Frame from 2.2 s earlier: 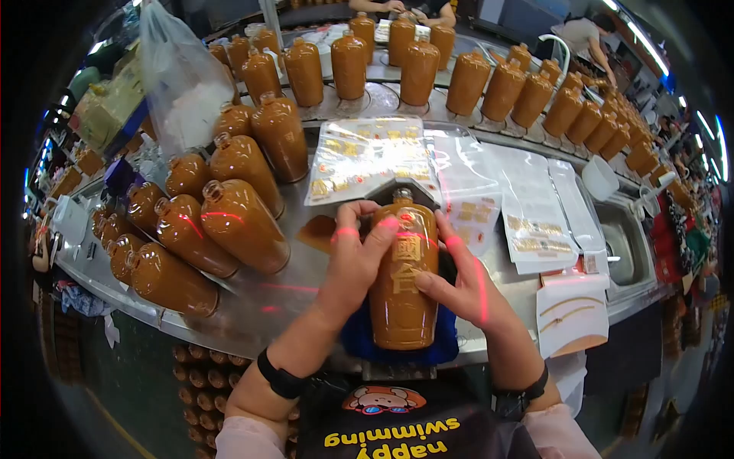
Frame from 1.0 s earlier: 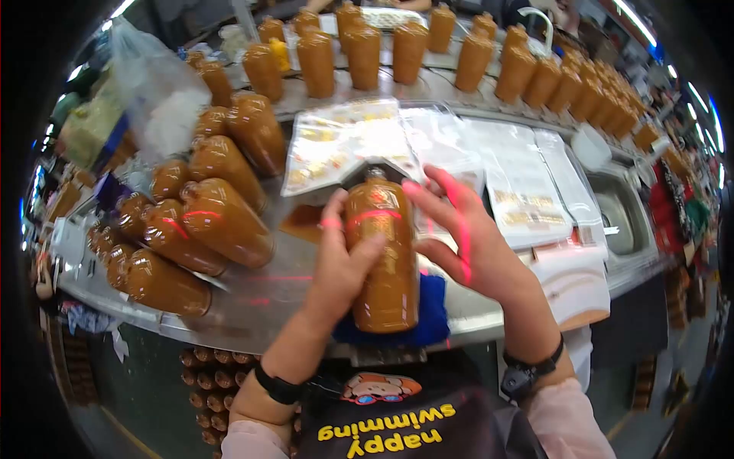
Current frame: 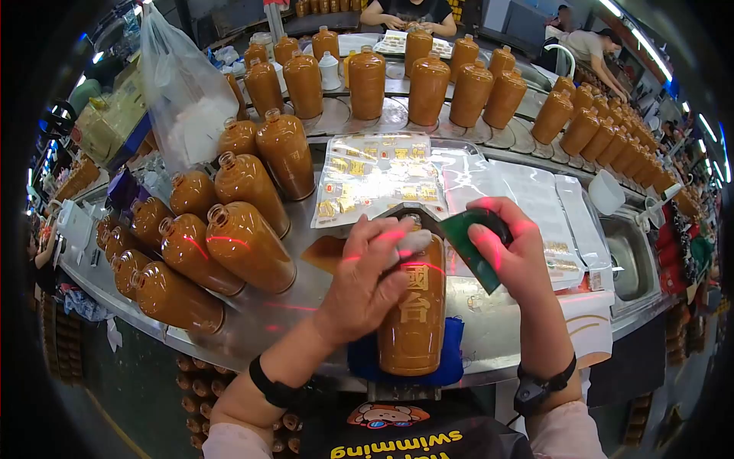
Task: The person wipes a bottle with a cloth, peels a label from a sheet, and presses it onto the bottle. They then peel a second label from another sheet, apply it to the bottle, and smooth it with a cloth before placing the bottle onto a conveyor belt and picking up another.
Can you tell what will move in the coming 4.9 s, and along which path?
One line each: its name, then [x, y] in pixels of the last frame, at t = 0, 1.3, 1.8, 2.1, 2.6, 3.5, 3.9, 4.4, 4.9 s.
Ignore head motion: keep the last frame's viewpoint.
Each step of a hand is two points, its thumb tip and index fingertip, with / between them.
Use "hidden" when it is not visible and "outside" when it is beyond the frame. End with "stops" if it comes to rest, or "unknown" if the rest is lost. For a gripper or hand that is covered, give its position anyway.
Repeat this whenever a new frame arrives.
brown bottle with gold characters: [411, 301] [398, 296] [391, 290] [383, 289] [387, 288] [371, 281] [371, 281] [357, 281] [330, 275]
green scraper card: [474, 244] hidden hidden [448, 247] [437, 258] [420, 276] [422, 278] [340, 282] [386, 255]
left hand: [412, 280]/[409, 225] [397, 228]/[394, 223] [387, 254]/[401, 235] [383, 222]/[397, 209] [340, 232]/[343, 206] [366, 308]/[384, 270] [372, 273]/[386, 235] [343, 337]/[317, 263] [327, 352]/[297, 282]
right hand: [473, 230]/[471, 210] [446, 275]/[413, 243] [443, 271]/[423, 235] [444, 255]/[444, 229] [405, 227]/[392, 211] [419, 259]/[419, 252] [422, 262]/[422, 256] [362, 299]/[348, 283] [379, 252]/[385, 245]

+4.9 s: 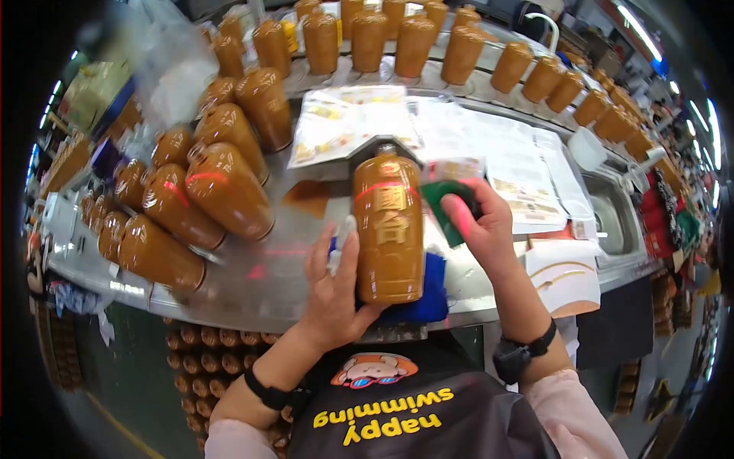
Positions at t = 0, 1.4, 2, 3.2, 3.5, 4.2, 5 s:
gold label strip with green seal: [525, 190] [518, 150] [526, 127] [416, 289] [415, 289] [403, 277] [400, 272]
left hand: [391, 307]/[360, 238] [367, 248]/[358, 191] [387, 233]/[370, 173] [369, 278]/[366, 284] [370, 278]/[368, 285] [369, 261]/[364, 274] [370, 259]/[362, 272]
right hand: [443, 204]/[444, 196] [529, 131]/[532, 126] [524, 122]/[529, 118] [461, 274]/[468, 275] [465, 275]/[472, 276] [459, 268]/[467, 273] [454, 266]/[462, 272]

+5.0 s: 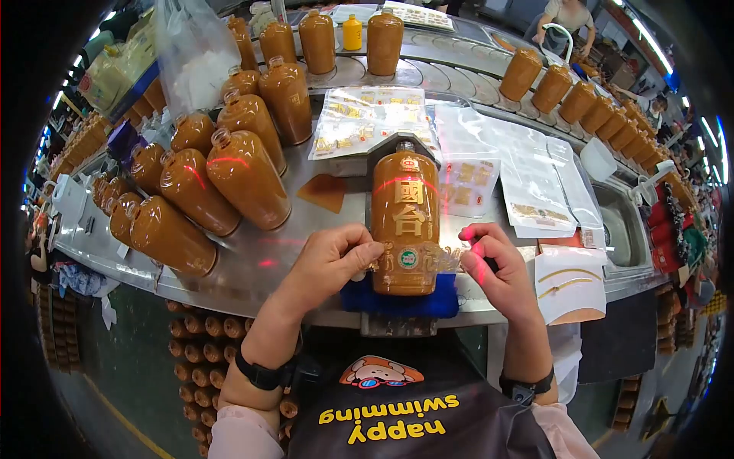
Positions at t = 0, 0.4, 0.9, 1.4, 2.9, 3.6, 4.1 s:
left hand: [380, 246]/[371, 260] [376, 253]/[368, 253] [367, 284]/[355, 252] [364, 280]/[361, 254] [375, 280]/[362, 256] [370, 290]/[351, 235] [391, 245]/[374, 199]
right hand: [464, 259]/[471, 266] [471, 259]/[471, 251] [485, 284]/[482, 266] [489, 280]/[487, 264] [481, 292]/[480, 283] [479, 286]/[473, 270] [446, 250]/[444, 211]

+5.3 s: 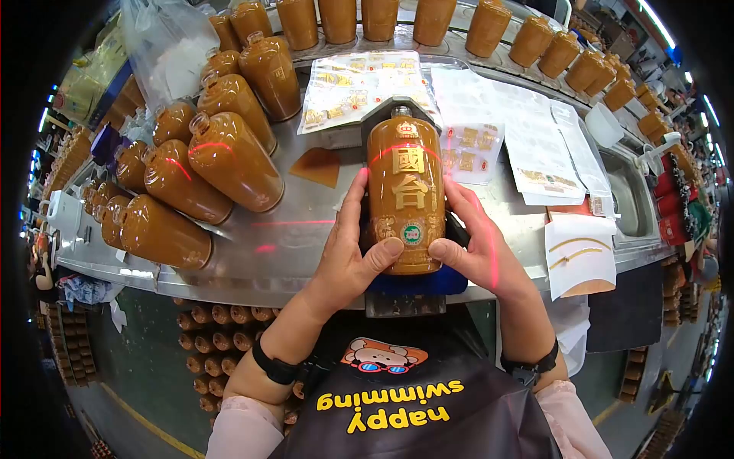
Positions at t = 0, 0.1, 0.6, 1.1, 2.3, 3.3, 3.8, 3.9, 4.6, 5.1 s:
gold label strip with green seal: [411, 233] [411, 233] [422, 233] [419, 234] [418, 234] [393, 233] [403, 233] stops
left hand: [405, 244]/[360, 173] [402, 250]/[360, 173] [401, 274]/[367, 185] [386, 221]/[360, 174] [360, 235]/[355, 222] [412, 277]/[367, 200] [423, 281]/[366, 193] [423, 281]/[373, 194] [417, 281]/[382, 207] [424, 280]/[419, 213]
right hand: [427, 251]/[444, 177] [427, 250]/[443, 177] [435, 233]/[436, 178] [431, 231]/[438, 183] [431, 231]/[438, 186] [447, 233]/[443, 196] [472, 242]/[459, 201] [469, 252]/[446, 216] [477, 230]/[470, 214] [474, 228]/[466, 212]

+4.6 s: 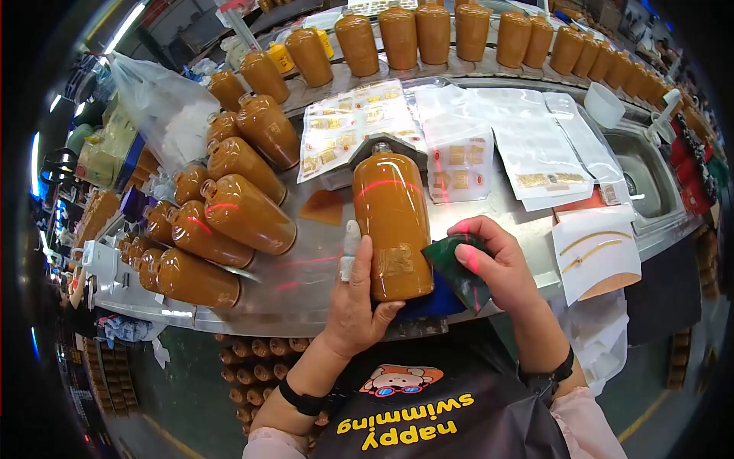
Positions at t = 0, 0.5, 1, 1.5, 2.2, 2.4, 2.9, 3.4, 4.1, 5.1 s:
green scraper card: [459, 269] [456, 267] [465, 258] [429, 239] [456, 264] [415, 246] [444, 235] [402, 267] [370, 288] [433, 280]
left hand: [406, 304]/[367, 240] [414, 303]/[395, 242] [424, 303]/[433, 264] [401, 297]/[350, 239] [405, 299]/[354, 244] [404, 296]/[341, 238] [405, 295]/[350, 232] [407, 296]/[343, 231] [405, 291]/[342, 229] [384, 280]/[352, 228]
right hand: [458, 249]/[452, 234] [454, 248]/[447, 233] [459, 243]/[457, 231] [431, 245]/[422, 230] [450, 241]/[452, 243] [438, 257]/[432, 242] [433, 222]/[437, 216] [401, 249]/[402, 236] [396, 310]/[366, 295] [452, 297]/[407, 283]

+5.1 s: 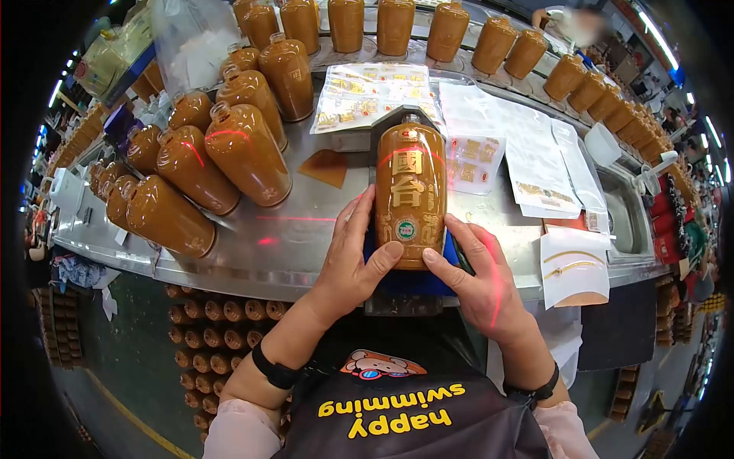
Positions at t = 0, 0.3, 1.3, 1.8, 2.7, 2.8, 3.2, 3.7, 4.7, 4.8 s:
brown bottle with gold characters: [411, 194] [411, 195] [409, 194] [408, 196] [406, 192] [407, 191] [417, 190] [427, 198] [414, 201] [422, 203]
green scraper card: [460, 251] [480, 251] [454, 261] [446, 244] [415, 268] [407, 254] [453, 238] [461, 241] hidden hidden
gold label strip with green seal: [406, 229] [405, 229] [407, 229] [418, 229] [417, 226] [418, 226] [424, 228] [435, 232] [404, 223] [416, 227]
left hand: [402, 247]/[369, 189] [397, 248]/[363, 190] [385, 288]/[377, 249] [404, 273]/[371, 203] [409, 269]/[370, 191] [403, 276]/[373, 195] [420, 271]/[408, 216] [423, 273]/[391, 202] [399, 265]/[366, 211] [402, 264]/[382, 213]
right hand: [458, 277]/[425, 253] [483, 242]/[489, 204] [453, 245]/[457, 228] [449, 259]/[446, 235] [429, 284]/[411, 258] [433, 273]/[423, 253] [454, 228]/[455, 221] [462, 225]/[459, 220] [563, 278]/[566, 275] [566, 278]/[569, 275]

